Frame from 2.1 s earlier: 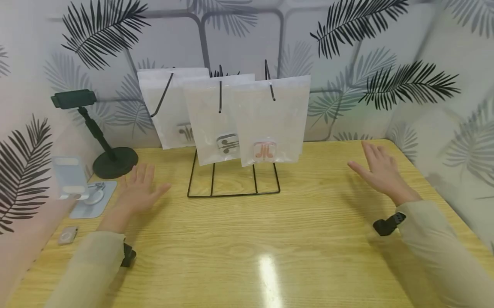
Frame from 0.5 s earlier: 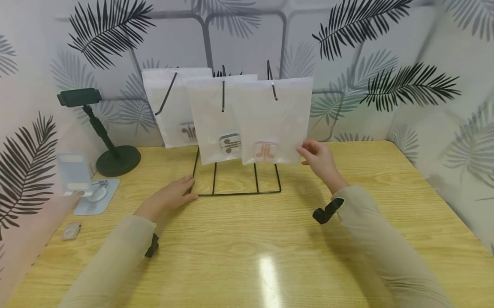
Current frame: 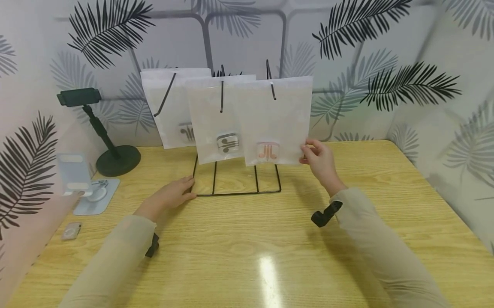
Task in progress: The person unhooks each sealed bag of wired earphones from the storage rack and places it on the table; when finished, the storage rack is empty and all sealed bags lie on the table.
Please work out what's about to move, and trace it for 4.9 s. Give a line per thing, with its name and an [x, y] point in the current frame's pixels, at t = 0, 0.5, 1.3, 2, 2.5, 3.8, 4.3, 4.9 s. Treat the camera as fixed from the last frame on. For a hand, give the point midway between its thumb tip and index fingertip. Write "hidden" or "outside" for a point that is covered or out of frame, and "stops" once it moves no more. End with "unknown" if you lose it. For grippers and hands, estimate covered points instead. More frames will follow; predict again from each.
sealed bag with pink earphones: [272, 122] [276, 129] [289, 140] [362, 149] [389, 153] [383, 169] [383, 168] [387, 166]
right hand: [298, 146] [301, 149] [315, 157] [370, 165] [398, 168] [392, 179] [394, 178] [391, 165]

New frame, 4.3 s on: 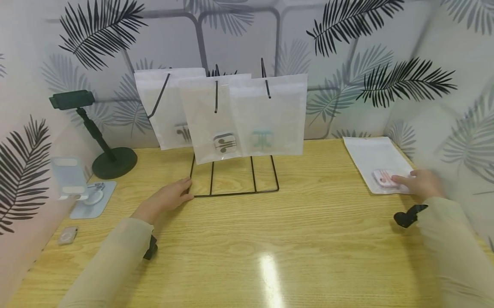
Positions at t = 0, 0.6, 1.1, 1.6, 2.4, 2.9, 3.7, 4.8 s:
sealed bag with turquoise earphones: [269, 116] [269, 116] [269, 116] [269, 116] [269, 116] [269, 117] [271, 124] [310, 144]
right hand: [392, 174] [388, 161] [357, 135] [316, 128] [295, 131] [294, 135] [298, 139] [331, 160]

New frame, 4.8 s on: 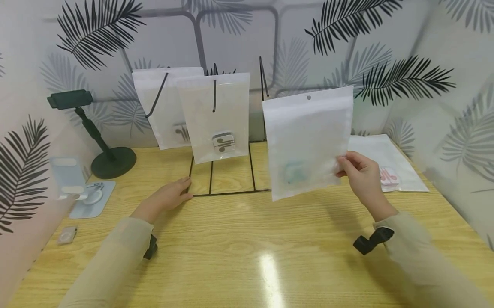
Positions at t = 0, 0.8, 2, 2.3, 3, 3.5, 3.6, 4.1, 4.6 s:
sealed bag with turquoise earphones: [308, 143] [319, 155] [319, 166] stops
right hand: [330, 158] [341, 160] [340, 167] [341, 161] [299, 131] [257, 126] [253, 125] [244, 127] [243, 127]

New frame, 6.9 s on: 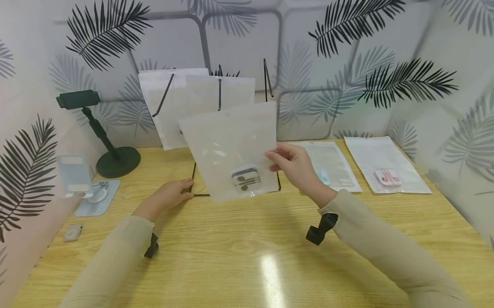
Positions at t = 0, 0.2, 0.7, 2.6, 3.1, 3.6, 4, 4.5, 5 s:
sealed bag with black earphones: [235, 151] [249, 156] [308, 163] hidden hidden [442, 248] stops
right hand: [266, 154] [281, 159] [331, 166] unknown

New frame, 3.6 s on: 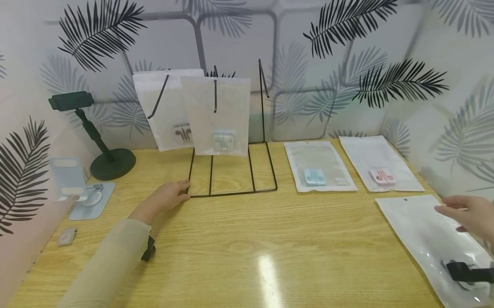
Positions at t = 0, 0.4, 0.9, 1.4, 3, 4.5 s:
sealed bag with pale blue earphones: [218, 116] [218, 116] [218, 116] [218, 116] [221, 120] [227, 145]
right hand: [425, 199] [361, 156] [286, 125] [253, 115] [249, 120] [252, 146]

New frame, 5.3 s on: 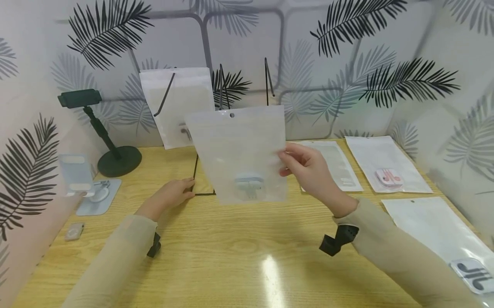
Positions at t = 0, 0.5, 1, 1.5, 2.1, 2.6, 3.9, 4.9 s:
sealed bag with pale blue earphones: [242, 155] [296, 162] [340, 194] [362, 234] [365, 249] [364, 249] [358, 253] [358, 253]
right hand: [276, 154] [325, 163] [364, 187] [377, 211] [374, 229] [375, 230] [302, 172] [271, 186]

